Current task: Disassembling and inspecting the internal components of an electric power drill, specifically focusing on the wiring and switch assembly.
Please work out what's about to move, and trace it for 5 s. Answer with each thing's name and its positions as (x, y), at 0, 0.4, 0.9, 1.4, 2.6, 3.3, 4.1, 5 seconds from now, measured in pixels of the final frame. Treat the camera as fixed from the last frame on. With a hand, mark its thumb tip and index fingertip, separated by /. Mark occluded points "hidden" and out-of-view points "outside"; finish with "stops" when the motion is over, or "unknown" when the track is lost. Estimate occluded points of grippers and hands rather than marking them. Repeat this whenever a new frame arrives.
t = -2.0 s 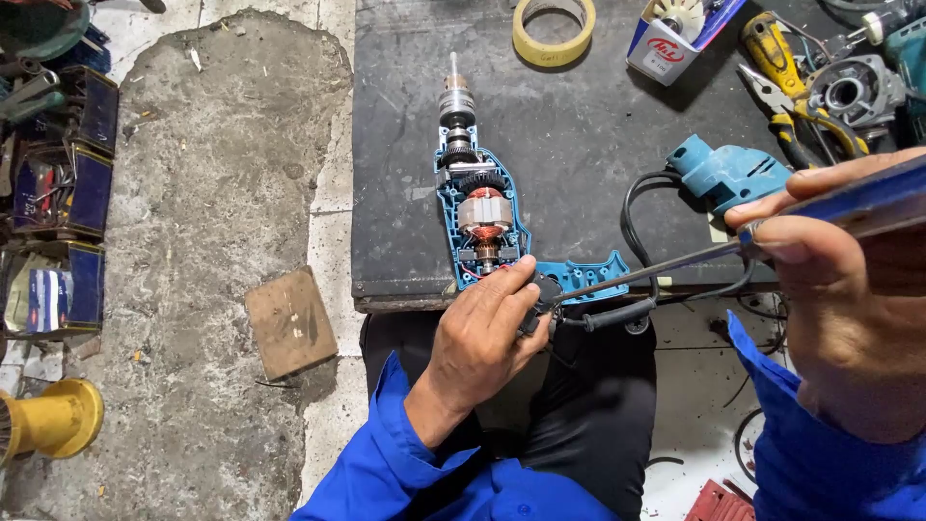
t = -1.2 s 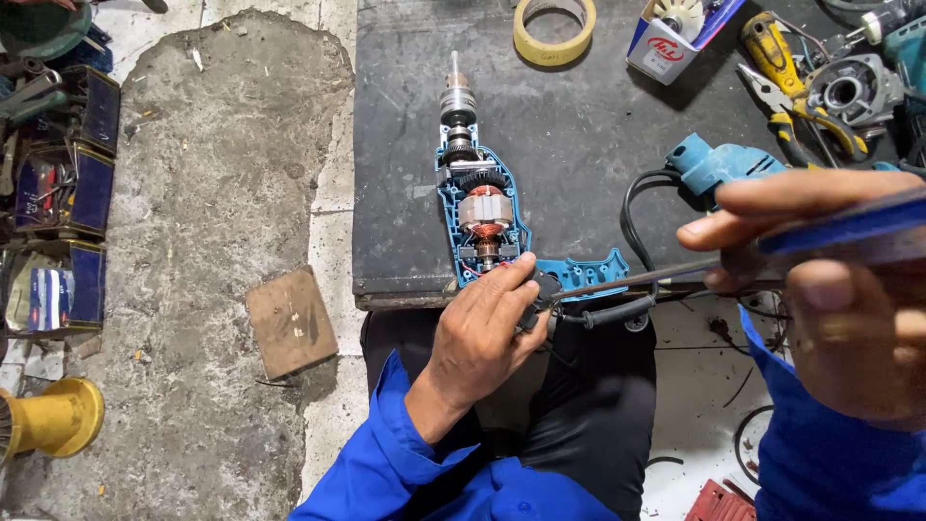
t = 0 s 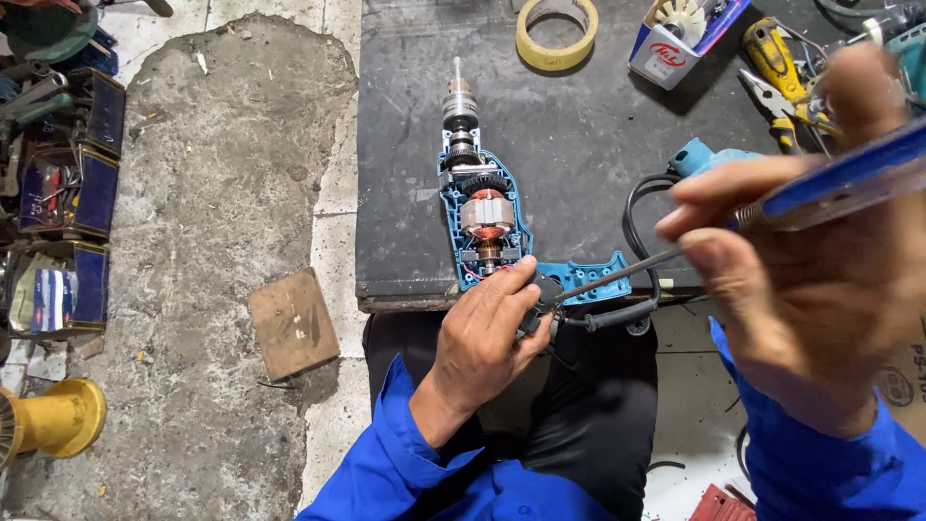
long blue-handled screwdriver: (752, 219) (717, 234) (710, 219) (721, 238) (715, 224) (719, 227) (723, 221) (747, 206)
left hand: (550, 308)/(536, 292) (550, 309)/(535, 290) (548, 308)/(534, 292) (548, 309)/(533, 292) (546, 309)/(531, 295) (547, 309)/(530, 295) (547, 309)/(530, 295) (548, 308)/(534, 272)
right hand: (694, 225)/(846, 73) (607, 273)/(601, 240) (605, 277)/(603, 246) (599, 291)/(603, 268) (611, 279)/(600, 229) (610, 281)/(611, 213) (606, 275)/(604, 219) (710, 256)/(671, 243)

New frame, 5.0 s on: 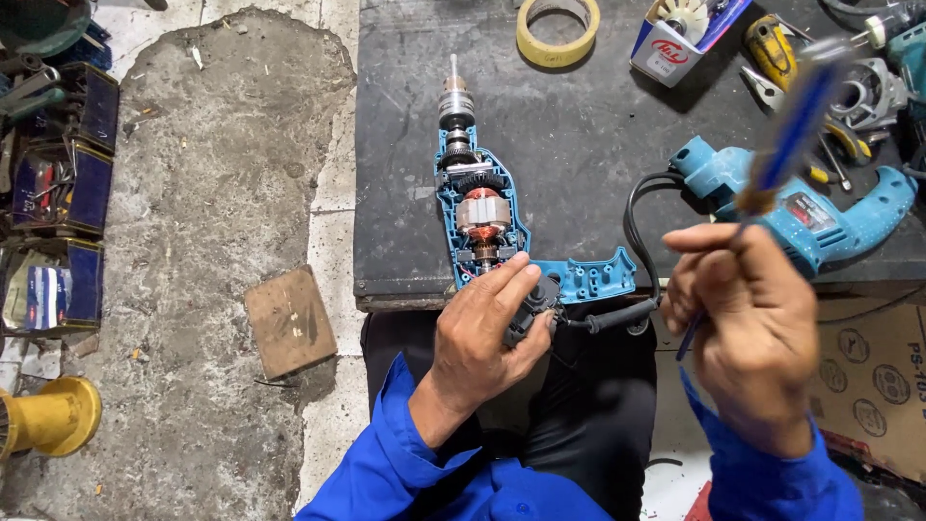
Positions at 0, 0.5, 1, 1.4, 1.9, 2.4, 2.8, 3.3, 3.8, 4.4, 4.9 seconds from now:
long blue-handled screwdriver: (752, 205) (767, 168) (785, 179) (678, 177) (636, 170) (651, 188) stops
right hand: (713, 256)/(673, 243) (735, 202)/(696, 208) (760, 199)/(716, 205) (698, 204)/(686, 160) (669, 202)/(644, 172) (595, 375)/(583, 380) (572, 344)/(567, 333) (563, 306)/(550, 307) (563, 306)/(555, 311) (548, 310)/(557, 302) (553, 306)/(552, 304)

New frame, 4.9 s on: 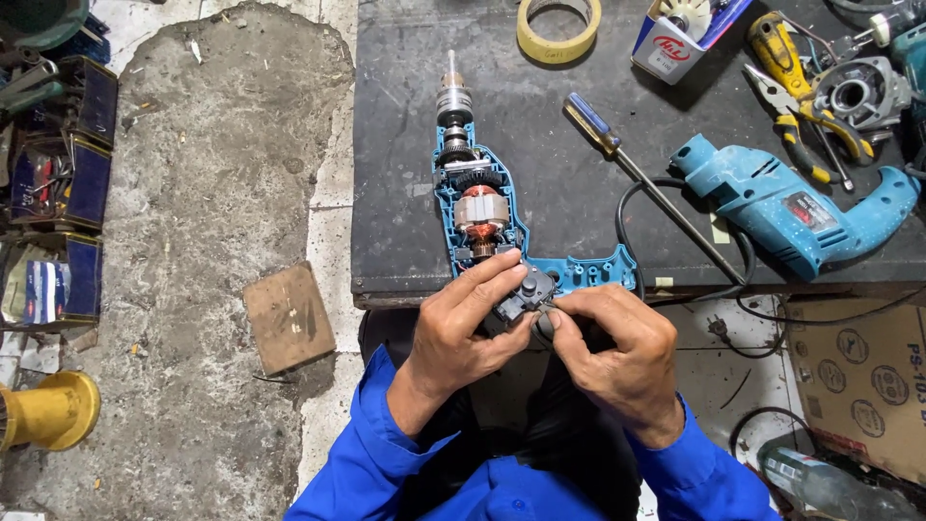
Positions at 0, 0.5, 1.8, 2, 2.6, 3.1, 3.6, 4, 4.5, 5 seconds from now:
long blue-handled screwdriver: (651, 188) (651, 188) (647, 187) (648, 182) (748, 152) (798, 187) (775, 225) (767, 226) (753, 228) (744, 235)
black power cord: (621, 233) (620, 235) (609, 210) stops
left hand: (534, 310)/(529, 271) (534, 310)/(524, 268) (524, 317)/(538, 267) (529, 317)/(541, 275) (530, 314)/(540, 286) (529, 314)/(544, 275) (528, 313)/(538, 288) (530, 310)/(532, 288) stops
right hand: (551, 306)/(551, 304) (553, 323)/(553, 318) (688, 242)/(690, 216) (697, 246)/(690, 209) (745, 207)/(721, 197) (662, 232)/(670, 230) (614, 251)/(608, 251) (609, 253)/(603, 249) (598, 261)/(590, 257) (589, 264)/(583, 260)

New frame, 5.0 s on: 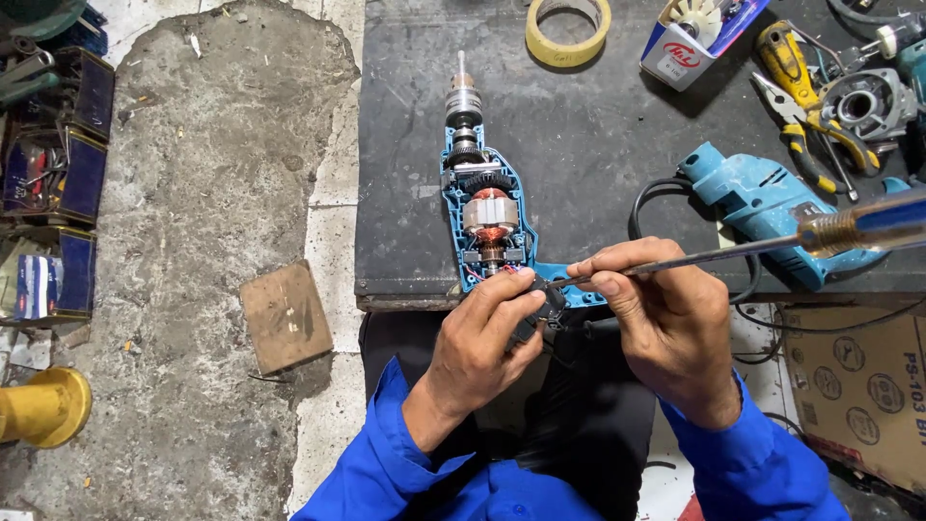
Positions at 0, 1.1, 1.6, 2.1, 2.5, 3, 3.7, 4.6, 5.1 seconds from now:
long blue-handled screwdriver: (764, 246) (745, 234) (730, 246) (731, 258) (732, 264) (740, 262) (816, 231) (769, 255) (752, 254)
right hand: (602, 271)/(595, 267) (572, 272)/(582, 272) (566, 277)/(572, 272) (575, 283)/(569, 280) (574, 289)/(567, 264) (912, 180)/(893, 96) (918, 228)/(832, 189) (914, 244)/(874, 181) (838, 231)/(860, 168)

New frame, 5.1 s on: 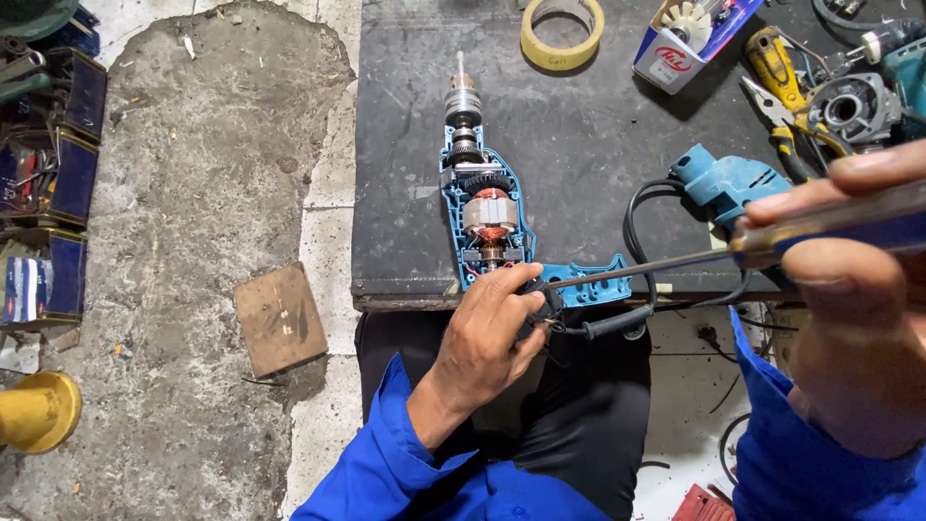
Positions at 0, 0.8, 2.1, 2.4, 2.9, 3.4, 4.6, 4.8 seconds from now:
long blue-handled screwdriver: (745, 250) (733, 278) (760, 229) (750, 246) (739, 266) (747, 245) (772, 285) (820, 265)
left hand: (542, 315)/(536, 302) (538, 314)/(536, 304) (536, 311)/(537, 301) (538, 311)/(536, 302) (537, 314)/(535, 302) (539, 313)/(533, 300) (538, 309)/(536, 299) (538, 309)/(542, 270)
right hand: (827, 226)/(848, 166) (810, 285)/(821, 212) (830, 179)/(778, 202) (828, 202)/(764, 235) (844, 244)/(790, 156) (809, 234)/(864, 164) (886, 309)/(820, 217) outside/(893, 249)

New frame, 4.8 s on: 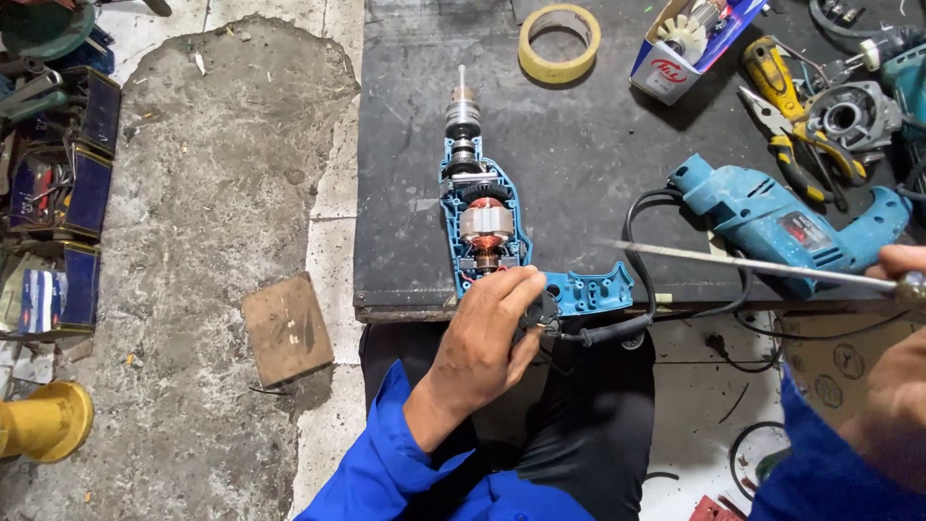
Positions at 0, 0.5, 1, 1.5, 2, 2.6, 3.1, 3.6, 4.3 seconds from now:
long blue-handled screwdriver: (817, 274) (775, 279) (672, 276) (661, 264) (662, 268) (661, 233) (591, 222) (599, 218) (616, 185)
black drill trigger switch: (540, 310) (542, 306) (549, 306) (547, 311) (544, 315) (545, 313) (538, 294) (541, 261) (557, 270)
left hand: (537, 318)/(540, 279) (550, 313)/(543, 281) (564, 320)/(551, 281) (565, 350)/(558, 274) (576, 365)/(544, 263) (576, 359)/(540, 274) (563, 304)/(528, 284) (555, 237)/(525, 235) (530, 305)/(567, 239)
right hand: outside/(892, 256) (848, 304)/(890, 299) (705, 326)/(716, 297) (695, 308)/(704, 286) (693, 312)/(704, 283) (678, 302)/(707, 246) (563, 327)/(577, 304) (586, 319)/(588, 307) (594, 294)/(597, 286)

